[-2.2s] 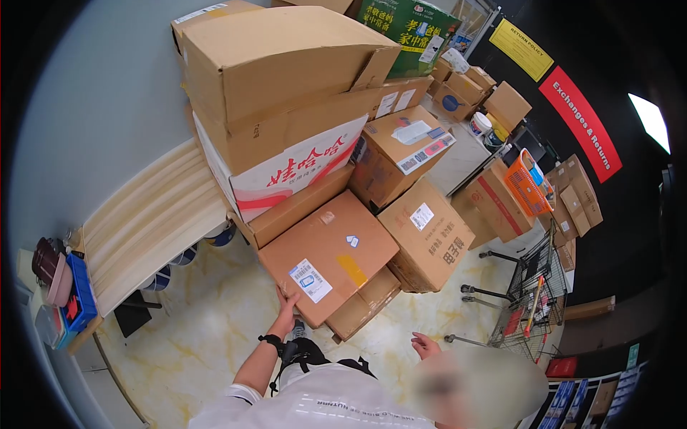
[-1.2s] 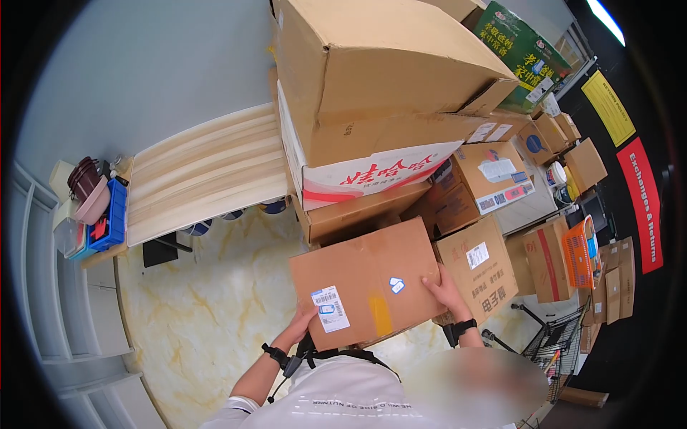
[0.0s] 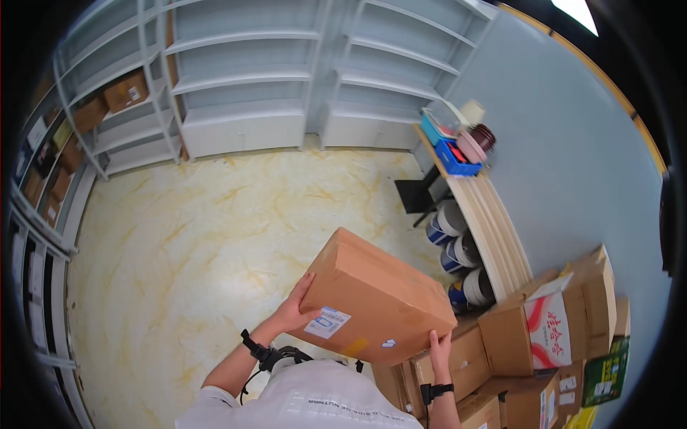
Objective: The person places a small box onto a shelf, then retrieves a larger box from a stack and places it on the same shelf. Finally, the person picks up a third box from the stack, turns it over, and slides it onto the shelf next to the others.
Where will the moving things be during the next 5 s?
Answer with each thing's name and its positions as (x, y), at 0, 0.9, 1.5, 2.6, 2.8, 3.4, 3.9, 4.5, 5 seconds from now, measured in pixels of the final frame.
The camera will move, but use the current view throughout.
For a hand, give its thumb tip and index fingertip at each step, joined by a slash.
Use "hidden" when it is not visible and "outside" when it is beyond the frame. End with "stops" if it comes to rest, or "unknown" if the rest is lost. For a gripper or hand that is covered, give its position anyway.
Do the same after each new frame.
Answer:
reddish-brown cardboard box with yellow tape: (372, 298) (162, 231) (119, 196) (75, 170) (70, 167) (72, 153) (84, 141) (94, 139) (95, 140)
left hand: (321, 313)/(310, 273) (144, 270)/(125, 250) (104, 234)/(90, 232) (58, 189)/(57, 191) (56, 184)/(55, 187) (56, 166)/(59, 169) (67, 150)/(71, 155) (78, 145)/(81, 149) (81, 143)/(83, 146)
right hand: (434, 331)/(440, 323) (241, 215)/(241, 221) (165, 171)/(167, 176) (98, 151)/(101, 153) (89, 146)/(92, 148) (86, 139)/(92, 138) (92, 133)/(98, 133) (101, 132)/(106, 130) (101, 135)/(106, 132)

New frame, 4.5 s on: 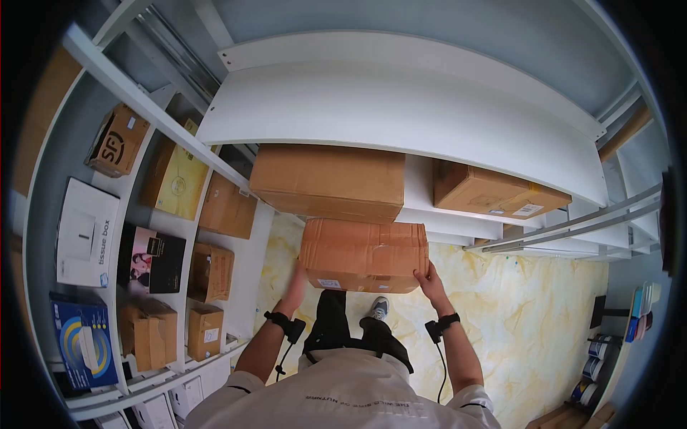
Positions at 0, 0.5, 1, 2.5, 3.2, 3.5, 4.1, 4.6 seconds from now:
reddish-brown cardboard box with yellow tape: (364, 255) (354, 243) (348, 227) hidden (357, 204) stops
left hand: (298, 263)/(301, 259) (298, 244)/(295, 238) (301, 233)/(295, 220) (306, 207)/(302, 198) (312, 310)/(316, 299) (329, 339)/(336, 326) (396, 300)/(408, 292) (456, 349)/(467, 345)
right hand: (415, 271)/(424, 258) (396, 258)/(406, 244) (390, 245)/(400, 232) (386, 218)/(395, 206) (393, 317)/(393, 307) (409, 366)/(410, 356) (426, 402)/(432, 395) outside

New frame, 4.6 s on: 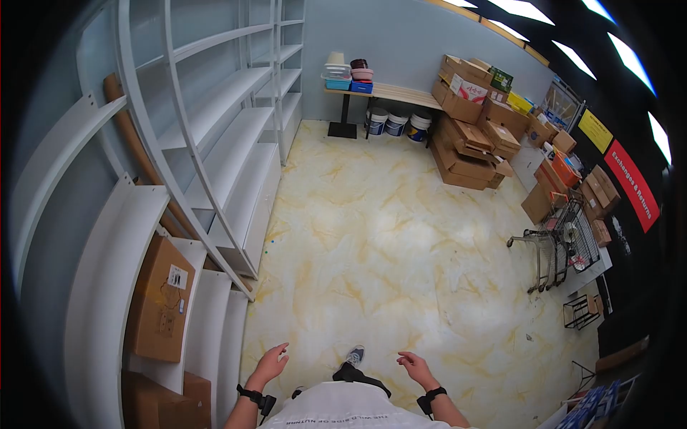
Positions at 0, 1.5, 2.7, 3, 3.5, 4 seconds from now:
left hand: (288, 358)/(287, 345) (426, 193)/(427, 190) (460, 143)/(460, 141) (467, 143)/(467, 142) (476, 137)/(474, 135) (492, 133)/(486, 133)
right hand: (403, 360)/(399, 354) (477, 255)/(476, 255) (504, 176)/(504, 177) (503, 173)/(502, 174) (514, 157)/(513, 157) (521, 153)/(520, 153)

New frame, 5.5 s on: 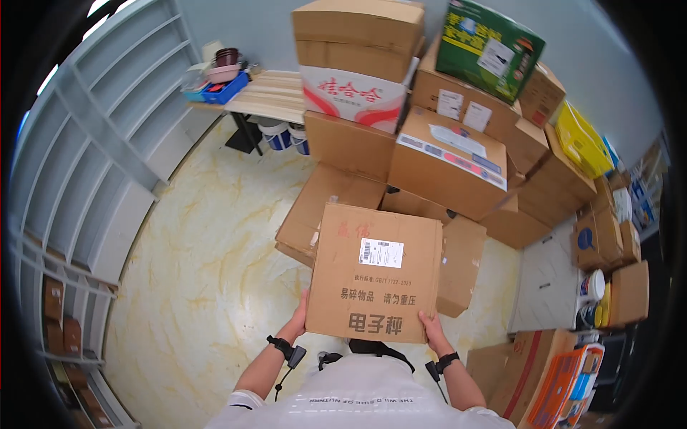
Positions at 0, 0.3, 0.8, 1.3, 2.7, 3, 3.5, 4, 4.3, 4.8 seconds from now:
square cardboard box with Chinese print and white label: (375, 273) (302, 303) (211, 347) (169, 357) (88, 360) (81, 359) (72, 350) (65, 332) (62, 324) (65, 316)
left hand: (304, 289)/(322, 289) (253, 360)/(257, 342) (215, 411)/(207, 392) (188, 409)/(189, 402) (99, 389)/(104, 390) (93, 386)/(98, 387) (80, 374)/(85, 375) (70, 355)/(74, 354) (66, 345)/(71, 345) (70, 335)/(75, 336)
right hand: (419, 314)/(423, 304) (371, 325)/(373, 312) (273, 341)/(271, 323) (201, 328)/(201, 319) (95, 337)/(99, 336) (86, 337)/(90, 336) (78, 335)/(82, 334) (73, 323)/(77, 322) (69, 316)/(73, 315) (71, 309)/(75, 308)

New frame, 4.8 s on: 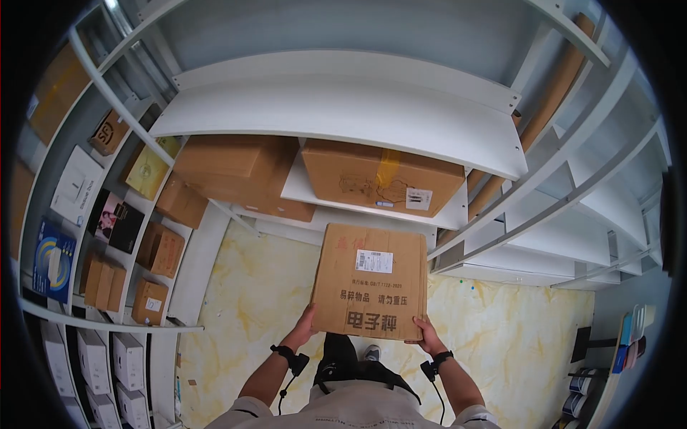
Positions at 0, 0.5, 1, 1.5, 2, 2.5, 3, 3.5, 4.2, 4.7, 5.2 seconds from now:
square cardboard box with Chinese print and white label: (370, 282) (365, 247) (365, 249) (376, 244) stops
left hand: (315, 304)/(319, 302) (322, 244)/(323, 248) (322, 245)/(324, 243) (324, 251)/(311, 254) (323, 334)/(321, 321) (380, 314)/(387, 304) (439, 353)/(449, 347) outside/(472, 428) outside outside outside
right hand: (415, 318)/(414, 313) (404, 261)/(405, 259) (401, 264)/(406, 261) (405, 288)/(415, 276) (424, 367)/(428, 356) (425, 421)/(432, 417) outside outside outside outside outside

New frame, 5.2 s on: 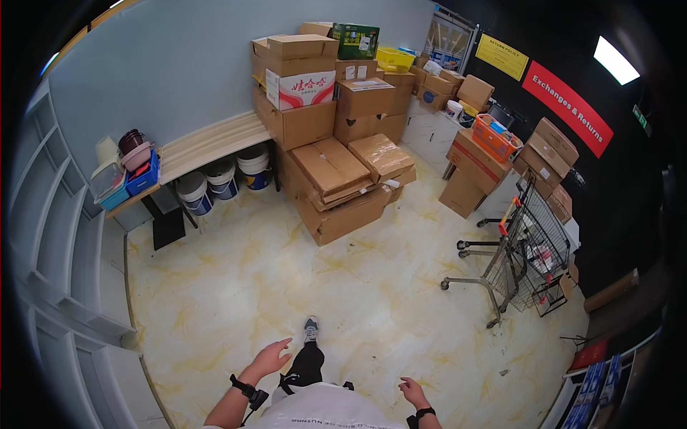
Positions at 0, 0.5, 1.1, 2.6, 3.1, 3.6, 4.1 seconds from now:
flat cardboard box covered in shiny clear tape: (381, 157) (381, 157) (381, 157) (379, 156) (383, 150) (391, 147) (395, 141)
left hand: (291, 357)/(290, 340) (334, 246)/(337, 235) (375, 194)/(373, 187) (414, 181)/(402, 181) (428, 186)/(416, 187) (422, 189)/(411, 189) (409, 175)/(395, 175)
right hand: (400, 385)/(401, 378) (414, 341)/(415, 338) (441, 259)/(439, 260) (402, 158)/(400, 162) (404, 149)/(400, 152) (413, 145)/(410, 149) (425, 137)/(417, 140)

